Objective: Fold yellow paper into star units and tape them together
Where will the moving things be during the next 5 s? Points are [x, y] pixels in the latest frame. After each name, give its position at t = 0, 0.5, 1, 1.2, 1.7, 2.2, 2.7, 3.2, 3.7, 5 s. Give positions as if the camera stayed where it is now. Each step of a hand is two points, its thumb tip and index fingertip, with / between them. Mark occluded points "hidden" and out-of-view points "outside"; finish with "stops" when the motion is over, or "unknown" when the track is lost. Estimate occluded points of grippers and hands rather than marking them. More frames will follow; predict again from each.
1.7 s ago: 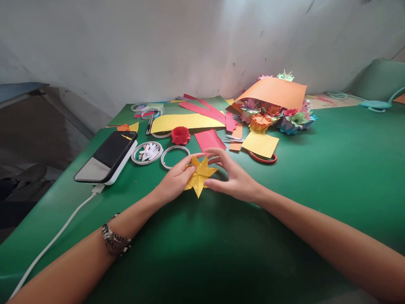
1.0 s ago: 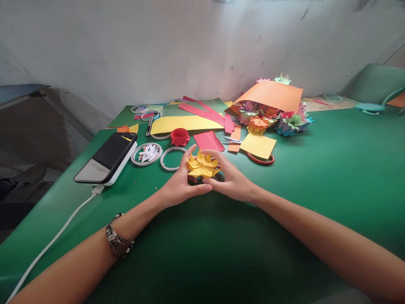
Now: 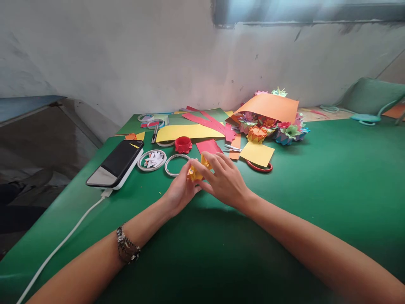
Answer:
yellow origami star: [197, 171] [192, 162] [205, 158] [209, 159] [214, 154] [220, 147] [223, 142] [206, 164] [208, 162] [205, 165]
red folded paper flower: [183, 144] [183, 144] [183, 144] [183, 144] [186, 143] [193, 142] [202, 154] [194, 166] [197, 165] [197, 169]
left hand: [192, 159]/[206, 159] [186, 156]/[204, 157] [190, 159]/[190, 154] [186, 154]/[178, 137] [189, 147]/[186, 146] [190, 146]/[188, 136] [201, 157]/[198, 158] [206, 177]/[199, 143] [204, 175]/[199, 140] [195, 154]/[192, 147]
right hand: [197, 178]/[188, 163] [194, 171]/[189, 149] [202, 168]/[200, 145] [207, 167]/[205, 144] [209, 163]/[209, 141] [214, 156]/[216, 134] [216, 151]/[219, 130] [204, 176]/[198, 150] [204, 173]/[198, 149] [200, 172]/[196, 151]

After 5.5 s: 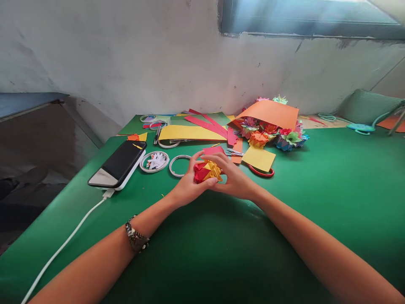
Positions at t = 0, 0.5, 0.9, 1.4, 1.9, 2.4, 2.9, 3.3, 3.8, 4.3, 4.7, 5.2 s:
yellow origami star: [213, 171] [209, 168] [210, 167] [205, 164] [208, 168] [209, 170] [209, 170] [209, 170] [218, 163] [215, 162] [213, 165] [216, 166]
red folded paper flower: [201, 172] [196, 169] [197, 169] [199, 175] [200, 177] [200, 177] [198, 175] [198, 174] [207, 167] stops
left hand: [216, 178]/[203, 150] [211, 175]/[204, 151] [213, 171]/[201, 151] [204, 159]/[204, 154] [207, 163]/[208, 158] [201, 158]/[207, 161] [194, 157]/[204, 160] [194, 158]/[203, 159] [222, 183]/[206, 148] [215, 174]/[207, 153] [215, 174]/[207, 155] [215, 177]/[209, 156]
right hand: [206, 183]/[199, 159] [210, 181]/[200, 156] [208, 181]/[201, 154] [211, 175]/[200, 159] [207, 170]/[204, 164] [209, 171]/[206, 170] [207, 176]/[210, 176] [207, 177]/[210, 175] [217, 167]/[214, 149] [216, 170]/[210, 153] [216, 166]/[209, 157] [212, 172]/[210, 160]

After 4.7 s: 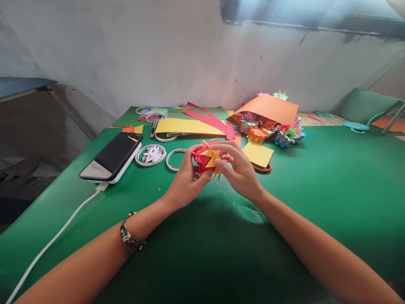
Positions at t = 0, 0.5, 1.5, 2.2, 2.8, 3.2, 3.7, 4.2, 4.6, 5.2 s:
red folded paper flower: [202, 161] [204, 163] [206, 164] [208, 165] [204, 167] [202, 170] [203, 170] [202, 171] [204, 163] [205, 162]
left hand: [214, 168]/[206, 148] [214, 172]/[208, 150] [210, 174]/[214, 153] [217, 180]/[216, 154] [211, 165]/[209, 152] [202, 152]/[208, 154] [210, 158]/[212, 157] [208, 161]/[206, 155] [209, 166]/[205, 153] [210, 167]/[207, 154]
right hand: [215, 159]/[208, 150] [211, 166]/[209, 153] [217, 163]/[213, 152] [215, 162]/[215, 154] [219, 163]/[211, 153] [212, 167]/[205, 150] [208, 169]/[205, 153] [210, 167]/[207, 151] [213, 164]/[210, 149] [214, 163]/[210, 149]

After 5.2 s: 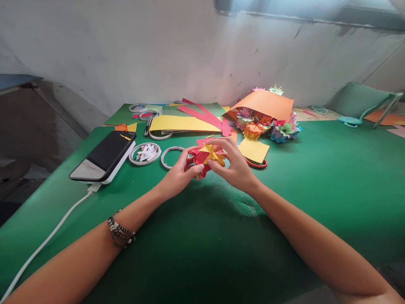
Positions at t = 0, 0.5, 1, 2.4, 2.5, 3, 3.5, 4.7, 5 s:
yellow origami star: [214, 155] [215, 160] [217, 178] [210, 162] [210, 164] [227, 182] [219, 195] stops
red folded paper flower: [199, 160] [186, 141] [192, 148] hidden hidden [215, 143] stops
white tape roll: [174, 158] [174, 158] [174, 158] [174, 158] [174, 158] [174, 158] [174, 155] [206, 149] [205, 151]
left hand: [204, 165]/[202, 151] [186, 152]/[182, 138] [194, 160]/[186, 145] [205, 179]/[207, 172] [204, 178]/[207, 171] [200, 168]/[197, 162] [176, 162]/[178, 162] [213, 162]/[212, 163] [213, 164]/[213, 167]
right hand: [208, 160]/[204, 146] [231, 138]/[217, 143] [216, 166]/[215, 167] [215, 158]/[216, 158] [215, 159]/[215, 157] [229, 170]/[225, 169] [224, 185]/[217, 183] [222, 156]/[223, 138] [224, 156]/[224, 150]

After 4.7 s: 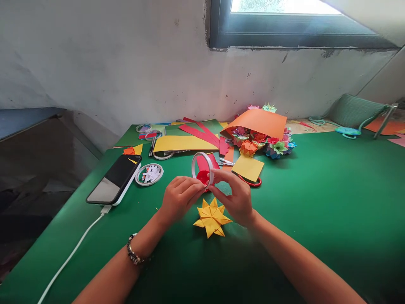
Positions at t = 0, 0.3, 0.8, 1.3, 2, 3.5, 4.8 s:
white tape roll: [202, 171] [202, 172] [201, 174] [202, 176] [193, 187] [187, 185] [186, 186]
left hand: [205, 189]/[204, 190] [205, 190]/[205, 193] [200, 190]/[207, 194] [203, 190]/[209, 188] [207, 199]/[207, 204] [203, 199]/[202, 193] [203, 199]/[202, 193]
right hand: [211, 185]/[210, 173] [213, 185]/[212, 181] [210, 187]/[213, 184] [212, 185]/[212, 181] [210, 193]/[205, 186] [203, 195]/[199, 195] [202, 196]/[201, 197]

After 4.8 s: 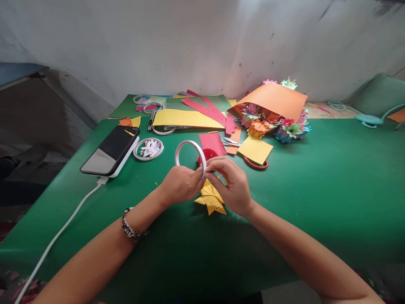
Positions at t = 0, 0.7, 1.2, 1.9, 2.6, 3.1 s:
white tape roll: [190, 160] [192, 158] [191, 158] [198, 163] [190, 160] [195, 167]
left hand: [207, 177]/[206, 171] [208, 174]/[205, 173] [209, 173]/[204, 172] [207, 178]/[200, 191] [200, 172]/[194, 178] [199, 175]/[187, 186]
right hand: [207, 173]/[206, 175] [208, 175]/[205, 171] [209, 173]/[208, 176] [209, 178]/[207, 184] [203, 171]/[204, 174] [206, 177]/[215, 188]

